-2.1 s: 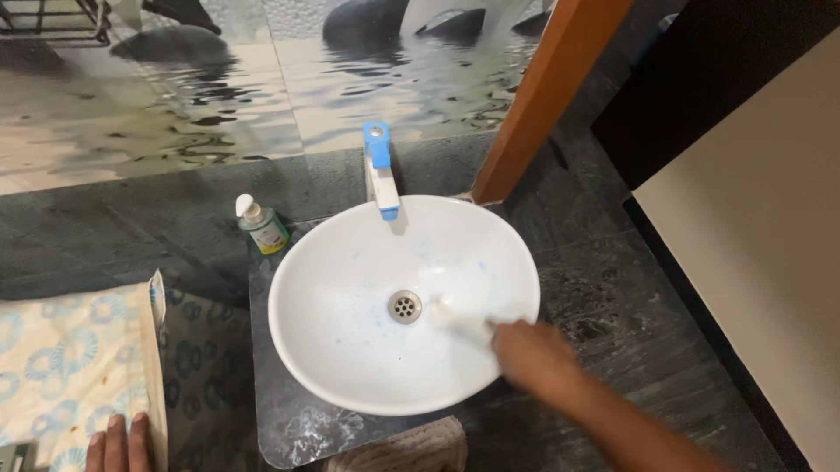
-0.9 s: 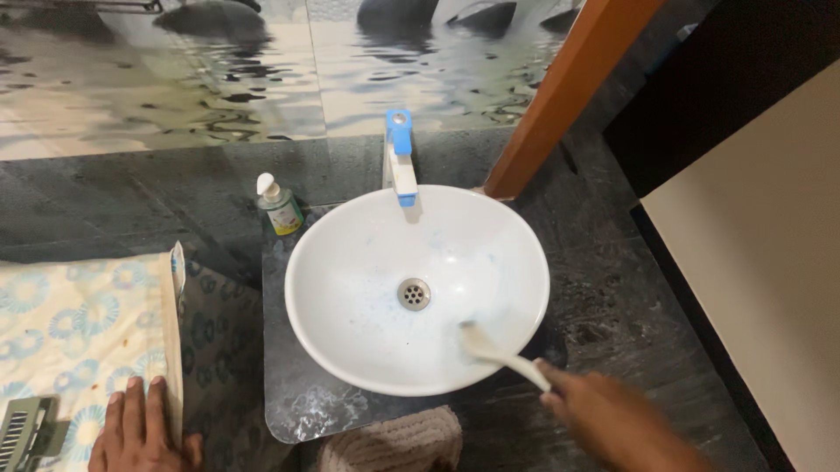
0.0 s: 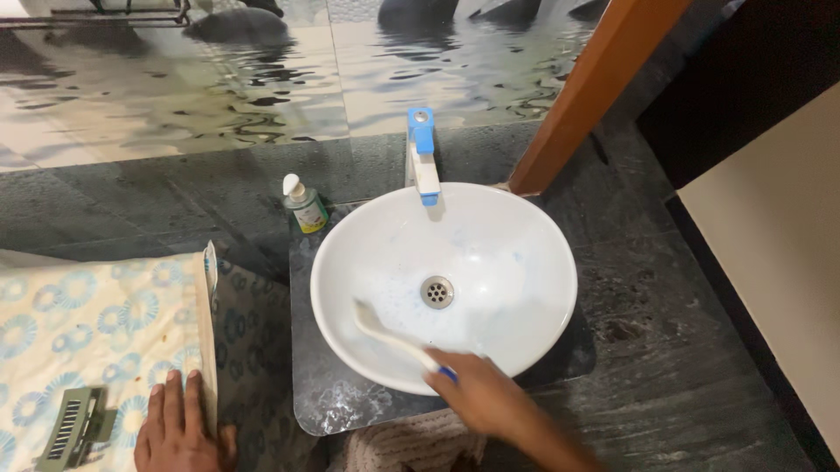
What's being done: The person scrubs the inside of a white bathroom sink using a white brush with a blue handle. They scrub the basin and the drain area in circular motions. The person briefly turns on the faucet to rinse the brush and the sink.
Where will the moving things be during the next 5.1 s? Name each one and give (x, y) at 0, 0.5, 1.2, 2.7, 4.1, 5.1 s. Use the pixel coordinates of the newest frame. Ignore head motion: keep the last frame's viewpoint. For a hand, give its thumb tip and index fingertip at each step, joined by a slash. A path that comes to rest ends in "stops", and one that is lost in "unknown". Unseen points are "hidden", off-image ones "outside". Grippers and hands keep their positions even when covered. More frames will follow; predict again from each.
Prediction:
white scrub brush with blue handle: (407, 347) (456, 375) (432, 363) (408, 347) (414, 359) (452, 379)
right hand: (429, 375)/(429, 350) (491, 401)/(482, 382) (456, 390)/(454, 365) (436, 371)/(433, 349) (445, 393)/(446, 366) (481, 420)/(483, 388)

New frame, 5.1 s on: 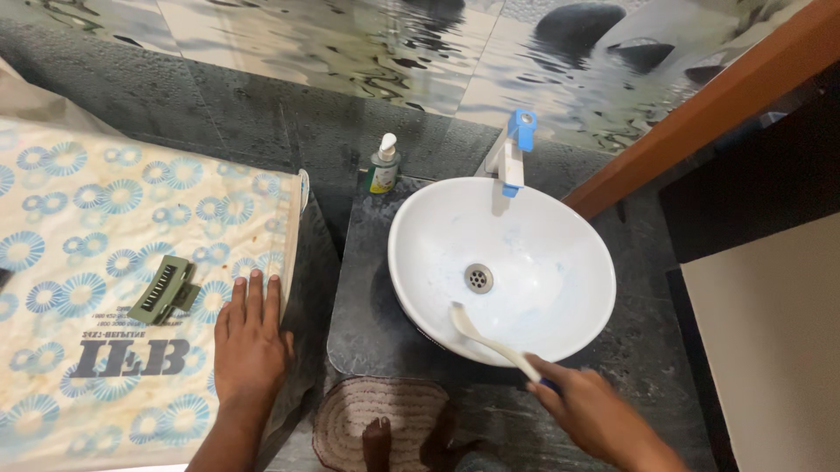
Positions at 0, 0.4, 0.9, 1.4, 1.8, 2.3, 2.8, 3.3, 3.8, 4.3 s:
white scrub brush with blue handle: (503, 350) (444, 259) (494, 334) (479, 335) (462, 281) (447, 264) (451, 306) (469, 233) (442, 296) (518, 259)
right hand: (527, 389)/(526, 366) (453, 283)/(461, 265) (515, 360)/(517, 346) (509, 357)/(500, 351) (474, 314)/(484, 294) (463, 294)/(464, 282) (471, 334)/(476, 316) (469, 262)/(480, 248) (461, 329)/(465, 303) (523, 287)/(537, 273)

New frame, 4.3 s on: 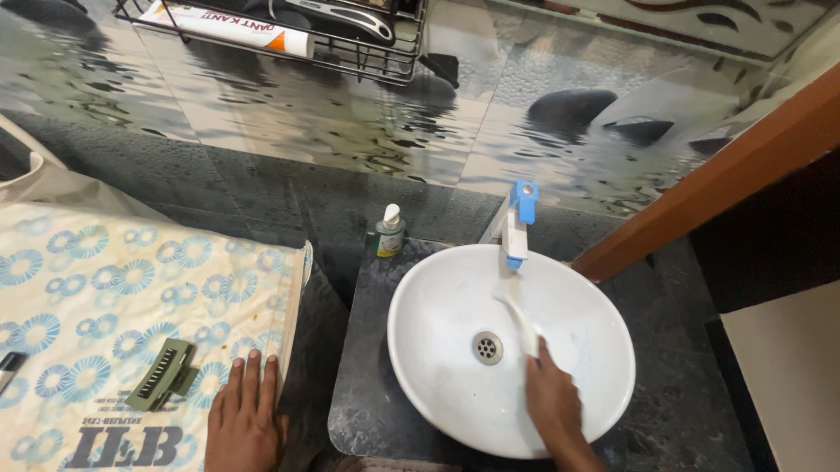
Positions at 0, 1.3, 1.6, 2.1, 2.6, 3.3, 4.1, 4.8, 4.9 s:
white scrub brush with blue handle: (524, 328) (542, 316) (493, 302) (515, 302) (554, 354) (493, 345) (474, 397) (502, 328) (473, 333)
right hand: (529, 359)/(544, 341) (531, 344)/(547, 335) (482, 330)/(500, 316) (512, 337)/(532, 317) (556, 392)/(571, 371) (519, 382)/(523, 353) (493, 429)/(492, 401) (506, 365)/(520, 343) (483, 376)/(492, 352)

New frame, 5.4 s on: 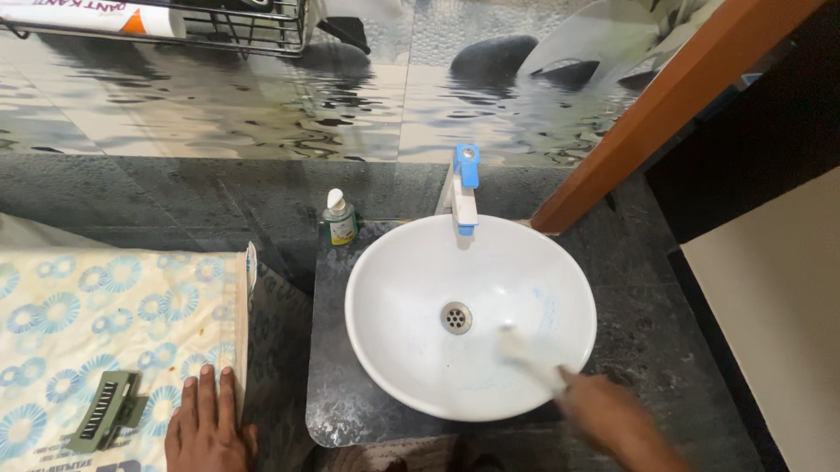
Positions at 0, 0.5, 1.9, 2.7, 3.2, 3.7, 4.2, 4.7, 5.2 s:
white scrub brush with blue handle: (541, 370) (466, 355) (546, 317) (574, 307) (508, 402) (543, 392) (551, 398) (556, 404) (605, 326)
right hand: (551, 397)/(557, 378) (493, 380)/(490, 356) (574, 344)/(565, 324) (601, 341)/(594, 321) (554, 436)/(544, 405) (579, 421)/(567, 396) (591, 428)/(577, 400) (604, 440)/(589, 406) (648, 359)/(627, 326)

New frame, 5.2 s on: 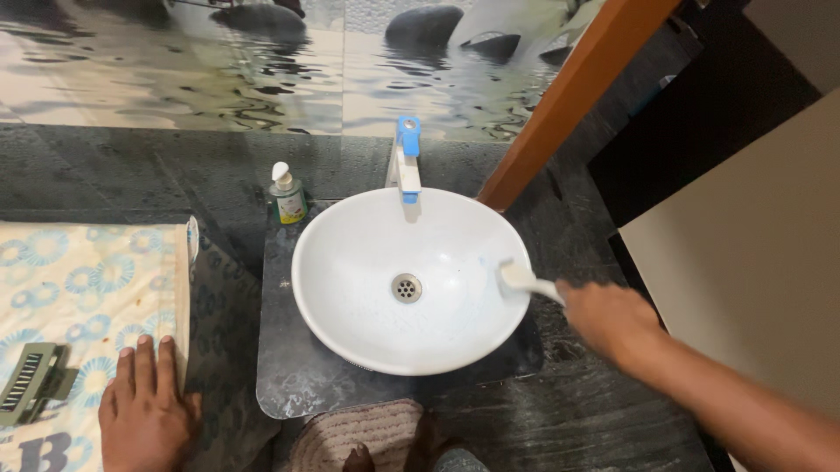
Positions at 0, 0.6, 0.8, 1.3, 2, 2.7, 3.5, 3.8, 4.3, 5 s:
white scrub brush with blue handle: (542, 286) (537, 250) (533, 230) (522, 264) (416, 235) (469, 223) (516, 241) (489, 231) (530, 265) (525, 261)
left hand: (196, 395)/(165, 339) (196, 399)/(166, 342) (199, 400)/(176, 350) (170, 362)/(172, 338) (166, 357)/(172, 334) (172, 371)/(162, 344) (186, 413)/(162, 350) (198, 404)/(168, 348) (197, 401)/(166, 346) (190, 403)/(157, 346)
right hand: (578, 311)/(562, 285) (579, 283)/(560, 249) (565, 264)/(550, 233) (554, 303)/(538, 267) (464, 274)/(438, 240) (505, 267)/(489, 229) (529, 279)/(533, 249) (503, 270)/(506, 239) (539, 304)/(547, 269) (536, 297)/(542, 265)

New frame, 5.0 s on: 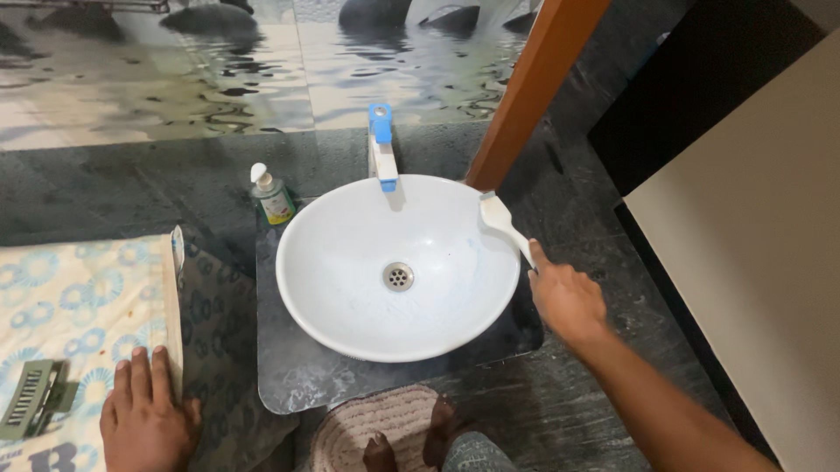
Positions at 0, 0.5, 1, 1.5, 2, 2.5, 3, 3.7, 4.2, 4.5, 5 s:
white scrub brush with blue handle: (516, 236) (524, 232) (492, 213) (528, 234) (546, 295) (522, 226) (446, 351) (481, 337) (511, 242) (482, 325) (513, 246)
left hand: (195, 400)/(155, 347) (208, 380)/(173, 338) (181, 413)/(149, 357) (196, 381)/(168, 348) (174, 348)/(160, 333) (177, 345)/(159, 326) (180, 356)/(157, 333) (187, 368)/(158, 339) (191, 369)/(157, 336) (195, 384)/(160, 344) (193, 388)/(159, 349)
right hand: (529, 271)/(533, 238) (537, 269)/(538, 239) (505, 247)/(509, 216) (541, 273)/(550, 242) (561, 343)/(568, 302) (558, 264)/(541, 228) (488, 384)/(480, 349) (512, 371)/(505, 339) (554, 276)/(530, 242) (513, 352)/(502, 325) (551, 277)/(534, 253)

